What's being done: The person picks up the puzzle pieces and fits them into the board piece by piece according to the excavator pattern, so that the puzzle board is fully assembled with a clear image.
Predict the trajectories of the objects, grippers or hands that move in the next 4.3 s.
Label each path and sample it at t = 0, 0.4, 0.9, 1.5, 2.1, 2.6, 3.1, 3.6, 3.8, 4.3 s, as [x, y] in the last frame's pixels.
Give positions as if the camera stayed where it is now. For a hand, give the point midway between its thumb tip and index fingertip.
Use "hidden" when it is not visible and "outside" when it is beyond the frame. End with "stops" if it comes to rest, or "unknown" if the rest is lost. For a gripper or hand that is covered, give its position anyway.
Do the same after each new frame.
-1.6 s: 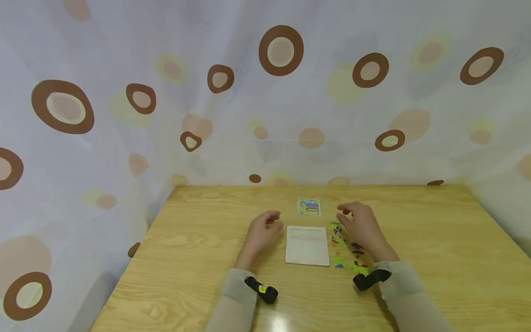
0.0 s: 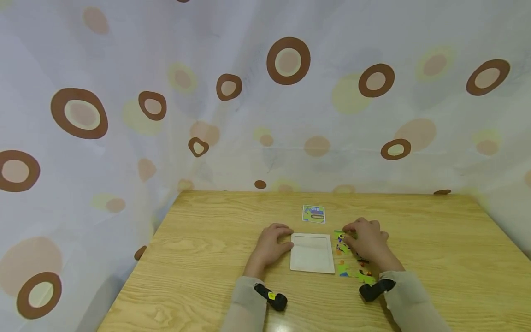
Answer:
green corner puzzle piece with black circle: [340, 237] [337, 234] [328, 233] [313, 237] [303, 243] stops
right hand: [345, 231] [342, 229] [335, 229] [320, 233] [311, 238] [307, 238] [307, 239] [306, 240] [307, 238] [315, 233]

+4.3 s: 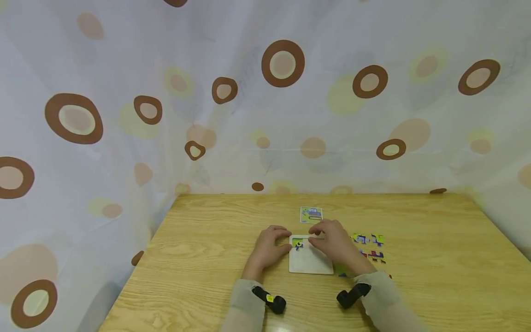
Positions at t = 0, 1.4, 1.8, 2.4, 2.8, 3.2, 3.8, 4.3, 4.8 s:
green and blue excavator cab puzzle piece: [360, 238] [360, 238] [360, 238] [360, 238] [358, 238] [358, 238] [354, 235] [348, 235] [338, 235]
right hand: [313, 234] [359, 226] [361, 229] [363, 233] [362, 233] [362, 235] [356, 232] [351, 232] [341, 233]

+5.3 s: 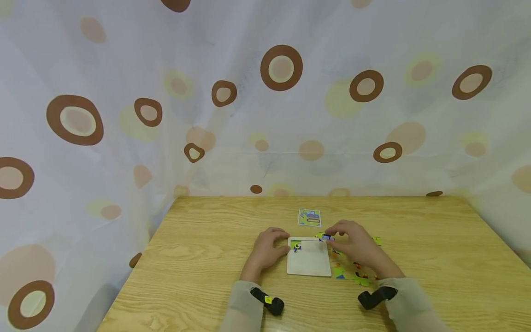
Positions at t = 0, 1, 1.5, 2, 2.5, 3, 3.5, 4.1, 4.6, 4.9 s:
green and blue excavator cab puzzle piece: [324, 238] [307, 244] stops
right hand: [328, 236] [311, 242] [310, 243] [310, 243] [310, 243] [311, 243] [313, 241] [324, 238] [337, 234] [347, 232]

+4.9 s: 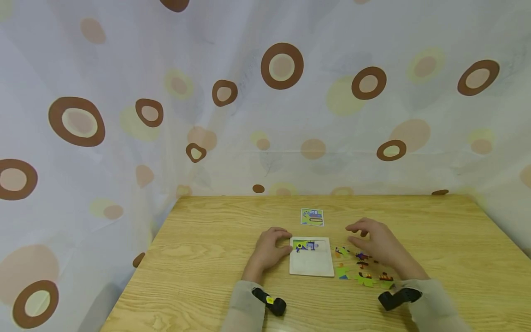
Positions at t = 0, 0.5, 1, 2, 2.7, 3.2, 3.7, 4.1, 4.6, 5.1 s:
green corner puzzle piece with blue window: [379, 240] [379, 240] [379, 240] [379, 241] [379, 240] [371, 236] [359, 232] [346, 231] [328, 233] [321, 241]
right hand: [350, 231] [365, 232] [374, 236] [380, 239] [379, 238] [372, 234] [360, 230] [347, 229] [331, 232] [323, 240]

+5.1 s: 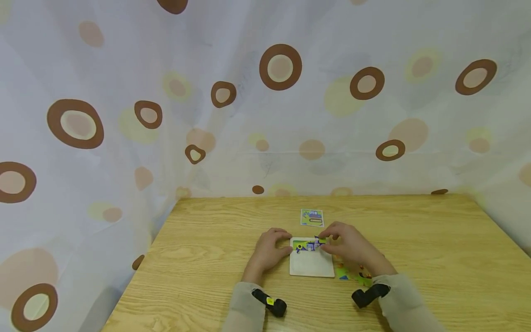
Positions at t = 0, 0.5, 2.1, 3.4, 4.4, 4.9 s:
right hand: [323, 240] [323, 243] [323, 243] [342, 238] [347, 246] [347, 249]

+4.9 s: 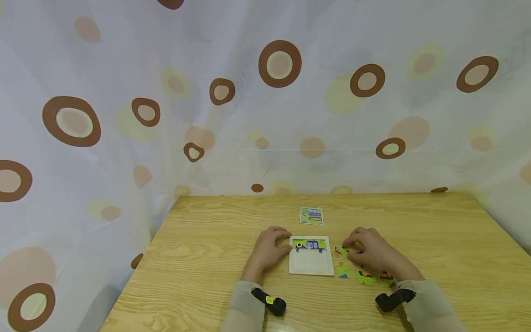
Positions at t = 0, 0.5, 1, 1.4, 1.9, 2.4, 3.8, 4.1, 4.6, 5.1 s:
green and orange puzzle piece: [341, 252] [340, 252] [342, 249] [340, 246] [335, 245] [322, 246] [299, 251] stops
right hand: [347, 248] [344, 248] [345, 246] [344, 243] [338, 242] [327, 241] [305, 249] stops

